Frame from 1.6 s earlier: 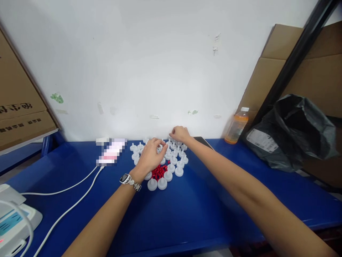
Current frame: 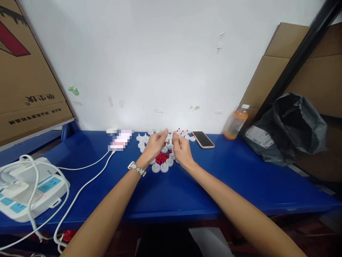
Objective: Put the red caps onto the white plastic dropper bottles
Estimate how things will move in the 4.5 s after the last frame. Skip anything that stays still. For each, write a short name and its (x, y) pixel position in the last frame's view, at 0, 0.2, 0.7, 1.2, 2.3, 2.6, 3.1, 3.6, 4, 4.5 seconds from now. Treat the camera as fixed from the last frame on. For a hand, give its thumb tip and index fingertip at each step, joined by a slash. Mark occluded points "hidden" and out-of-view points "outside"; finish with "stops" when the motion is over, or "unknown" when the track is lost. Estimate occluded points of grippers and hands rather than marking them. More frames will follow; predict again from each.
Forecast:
white plastic dropper top: hidden hidden hidden hidden (177, 129) (175, 134) (175, 141) (169, 145) (169, 145) (173, 141)
left hand: (170, 129)/(163, 143) (168, 130)/(164, 144) (159, 128)/(160, 132) (167, 133)/(167, 134) (178, 128)/(179, 129) (175, 131)/(174, 133) (174, 138)/(171, 146) (162, 134)/(162, 139) (166, 142)/(166, 142) (173, 141)/(173, 141)
right hand: (174, 133)/(176, 145) (172, 134)/(173, 146) (173, 136)/(176, 146) (176, 136)/(177, 143) (186, 131)/(186, 140) (178, 133)/(176, 133) (177, 134)/(174, 147) (170, 141)/(172, 146) (169, 146)/(169, 145) (171, 143)/(173, 141)

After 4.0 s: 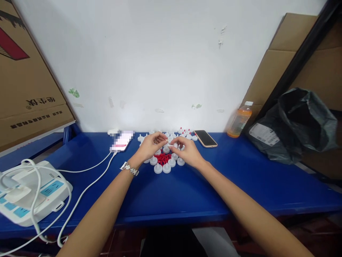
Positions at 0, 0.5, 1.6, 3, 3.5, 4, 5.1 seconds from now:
white plastic dropper top: hidden hidden hidden (175, 141) (174, 144) (179, 142) (177, 126)
left hand: (168, 142)/(168, 142) (175, 142)/(176, 141) (186, 130)/(184, 132) (175, 136)/(174, 147) (164, 145)/(163, 149) (179, 140)/(179, 139) (177, 125)/(177, 127)
right hand: (171, 147)/(171, 145) (173, 143)/(175, 142) (194, 133)/(193, 136) (175, 137)/(176, 146) (177, 138)/(177, 144) (181, 136)/(179, 141) (204, 122)/(194, 133)

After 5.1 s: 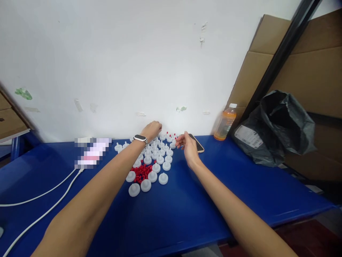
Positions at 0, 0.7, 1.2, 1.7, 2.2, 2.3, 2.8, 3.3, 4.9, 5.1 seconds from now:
white plastic dropper top: hidden hidden (167, 137) (158, 154) (167, 150) (162, 153) (160, 156) (158, 142) hidden hidden
white plastic dropper top: hidden hidden hidden hidden hidden hidden hidden hidden (172, 137) (164, 144)
left hand: (160, 131)/(161, 132) (167, 132)/(167, 131) (167, 134)/(166, 135) (155, 156)/(156, 156) (140, 145)/(139, 157) (147, 156)/(146, 164) (158, 155)/(160, 151) (160, 139)/(158, 140) (172, 133)/(172, 134) (164, 139)/(163, 141)
right hand: (187, 129)/(177, 141) (182, 132)/(176, 142) (179, 135)/(175, 141) (158, 146)/(156, 155) (167, 143)/(165, 149) (163, 146)/(162, 149) (161, 147)/(162, 152) (181, 134)/(175, 140) unknown

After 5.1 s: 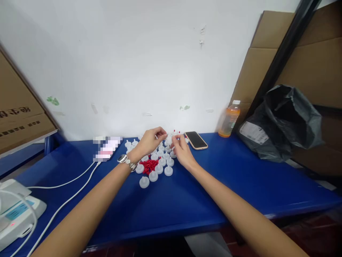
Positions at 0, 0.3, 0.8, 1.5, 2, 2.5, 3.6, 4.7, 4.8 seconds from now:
white plastic dropper top: (168, 139) (162, 146) (164, 152) (167, 147) (165, 147) (166, 142) (169, 147) hidden hidden
left hand: (168, 135)/(167, 137) (160, 146)/(159, 146) (160, 147)/(159, 155) (143, 140)/(138, 149) (156, 153)/(157, 150) (167, 140)/(167, 141) (169, 145)/(171, 147) (172, 133)/(170, 135) (165, 136)/(165, 140)
right hand: (171, 139)/(169, 140) (161, 142)/(161, 149) (164, 141)/(163, 156) (163, 146)/(162, 146) (167, 143)/(166, 145) (184, 131)/(180, 136) (190, 127)/(181, 137) (178, 134)/(175, 136) (169, 139)/(167, 138)

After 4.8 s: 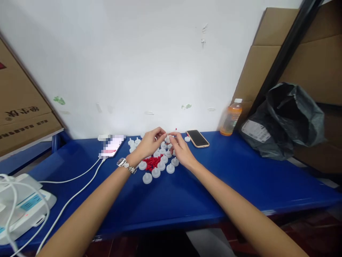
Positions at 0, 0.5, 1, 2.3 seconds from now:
white plastic dropper top: (168, 139) (169, 149) (164, 145) (163, 149)
left hand: (167, 134)/(166, 138) (163, 148)/(163, 153) (158, 138)/(155, 150) (161, 146)/(157, 154)
right hand: (170, 137)/(169, 137) (167, 140)/(168, 155) (160, 146)/(162, 147) (164, 145)/(166, 154)

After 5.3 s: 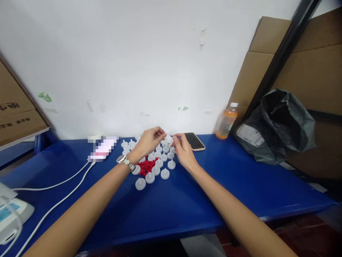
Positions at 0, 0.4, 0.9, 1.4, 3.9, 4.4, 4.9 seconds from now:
white plastic dropper top: (168, 139) (161, 152) (170, 146) (161, 151) (152, 157) hidden hidden
left hand: (167, 134)/(166, 137) (158, 151)/(158, 153) (137, 136)/(139, 149) (157, 154)/(159, 148) (157, 152)/(157, 154) (180, 140)/(180, 139) (182, 135)/(181, 136)
right hand: (175, 138)/(172, 138) (160, 147)/(160, 152) (169, 143)/(170, 143) (162, 148)/(162, 149) (175, 138)/(169, 152) (201, 129)/(190, 140) (190, 134)/(187, 139)

